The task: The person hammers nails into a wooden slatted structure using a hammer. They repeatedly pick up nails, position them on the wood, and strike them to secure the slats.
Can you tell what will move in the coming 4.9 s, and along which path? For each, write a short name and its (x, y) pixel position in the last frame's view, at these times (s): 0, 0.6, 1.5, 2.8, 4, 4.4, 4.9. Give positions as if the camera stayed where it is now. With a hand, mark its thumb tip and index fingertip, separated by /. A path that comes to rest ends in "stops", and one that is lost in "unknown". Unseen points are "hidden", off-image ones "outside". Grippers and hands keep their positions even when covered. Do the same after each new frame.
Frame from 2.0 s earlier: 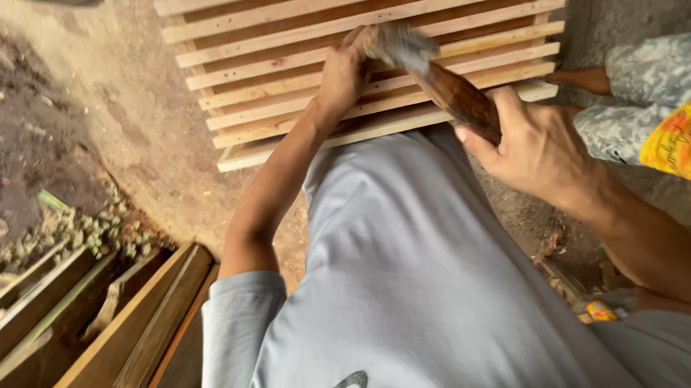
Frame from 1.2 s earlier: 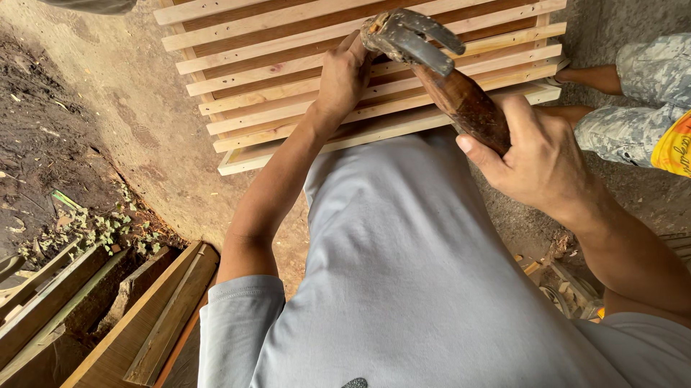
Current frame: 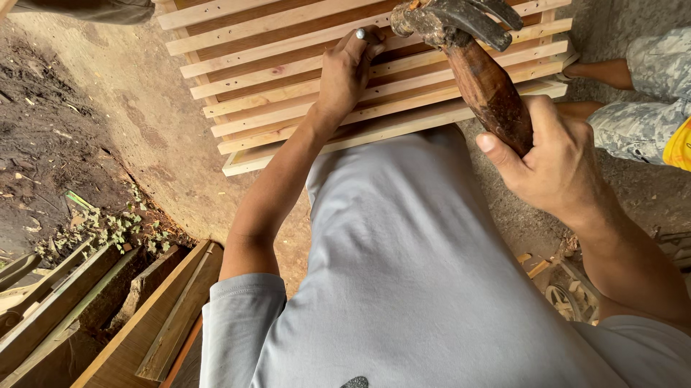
claw hammer with wooden handle: (477, 73) (451, 88) (537, 81) (476, 52) (465, 52) (461, 49) (459, 47)
metal nail punch: (362, 38) (337, 56) (301, 81) (371, 110) (377, 107) (374, 104) (369, 99)
left hand: (380, 44)/(378, 35) (373, 59)/(384, 36) (317, 94)/(317, 90) (368, 124)/(362, 114) (372, 125)/(365, 116) (370, 122)/(364, 113) (367, 112)/(360, 109)
right hand: (483, 138)/(522, 138) (473, 142)/(505, 139) (515, 135)/(534, 134) (505, 79)/(526, 53) (489, 83)/(501, 42) (486, 81)/(496, 40) (484, 79)/(494, 36)

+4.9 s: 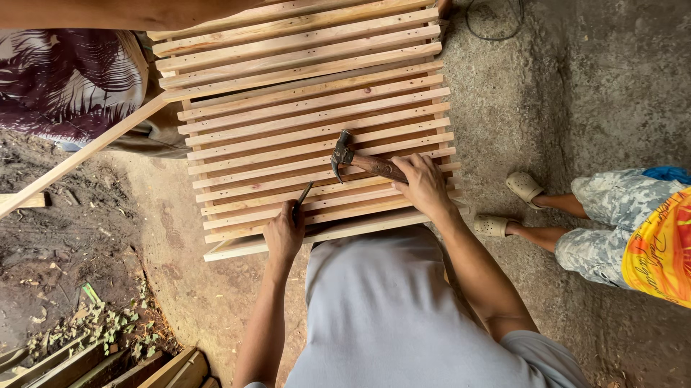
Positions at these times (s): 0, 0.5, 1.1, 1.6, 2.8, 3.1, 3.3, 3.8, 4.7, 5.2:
claw hammer with wooden handle: (370, 164) (374, 164) (369, 167) (383, 157) (426, 171) (450, 181) (464, 186) (462, 185) (453, 188) (446, 182)
metal nail punch: (302, 197) (304, 195) (277, 195) (277, 187) (283, 158) (326, 159) (350, 161) (367, 148) (409, 139) hidden
left hand: (300, 207)/(295, 204) (302, 205)/(298, 204) (282, 206)/(287, 207) (289, 194)/(288, 185) (302, 161)/(300, 155) (345, 172)/(342, 165) (369, 174)/(366, 170) (385, 158)/(383, 154) (402, 145)/(405, 141) (395, 147)/(400, 147)
right hand: (393, 188)/(395, 158) (396, 186)/(398, 157) (394, 189)/(396, 158) (403, 180)/(412, 163) (414, 207)/(424, 205) (438, 214)/(443, 216) (452, 218)/(456, 220) (458, 217)/(463, 219) (436, 224)/(453, 225) (440, 218)/(458, 222)

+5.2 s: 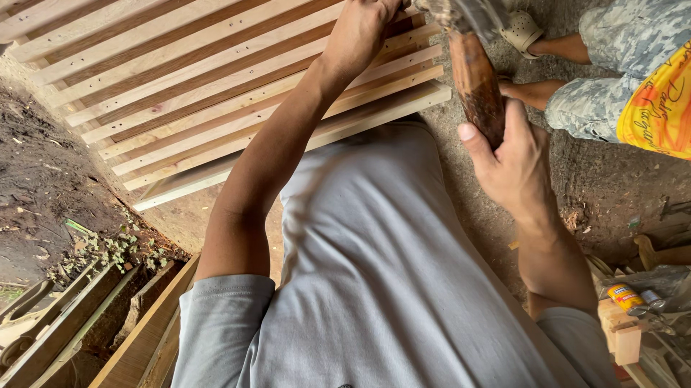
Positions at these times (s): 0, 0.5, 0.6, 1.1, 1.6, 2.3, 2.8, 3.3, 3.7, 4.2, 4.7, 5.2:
claw hammer with wooden handle: (474, 67) (487, 73) (539, 87) (527, 80) (481, 83) (633, 167) (514, 80) (455, 68) (447, 62) (444, 54) (499, 50) (487, 39)
left hand: (383, 15)/(392, 14) (378, 17)/(388, 13) (375, 20)/(384, 17) (373, 14)/(365, 14) (387, 20)/(389, 17) (382, 25)/(394, 18) outside outside outside outside (344, 6)/outside outside
right hand: (468, 129)/(492, 125) (482, 132)/(510, 119) (500, 147)/(529, 123) (494, 140)/(515, 135) (467, 141)/(493, 140) (538, 177)/(553, 143) (489, 140)/(502, 128) (443, 129)/(464, 119) (437, 126)/(462, 118) (435, 120)/(460, 110) (467, 127)/(491, 111) (462, 113)/(488, 99)

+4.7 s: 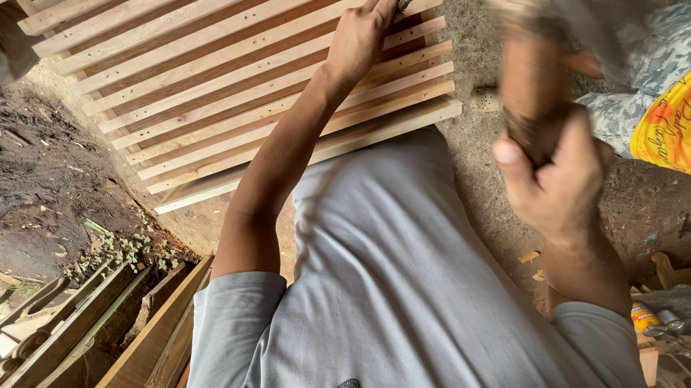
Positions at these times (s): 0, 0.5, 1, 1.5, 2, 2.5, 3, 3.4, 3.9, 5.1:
claw hammer with wooden handle: (533, 73) (519, 62) (508, 65) (515, 65) (506, 63) (529, 58) (506, 60) (486, 58) (504, 49) (596, 114)
metal nail punch: (403, 5) (387, 4) (400, 6) hidden hidden hidden hidden hidden (403, 3) (404, 9)
left hand: (374, 24)/outside (394, 11)/(389, 3) (384, 20)/outside (373, 10)/outside (386, 5)/outside outside/(391, 3) (391, 7)/outside (388, 10)/outside (396, 10)/outside (390, 22)/outside
right hand: (499, 145)/(521, 131) (492, 132)/(516, 118) (486, 132)/(515, 124) (489, 122)/(507, 117) (481, 124)/(494, 123) (496, 122)/(504, 120) (478, 125)/(494, 121) (468, 121)/(492, 121) (485, 114)/(514, 116) (510, 153)/(526, 144)

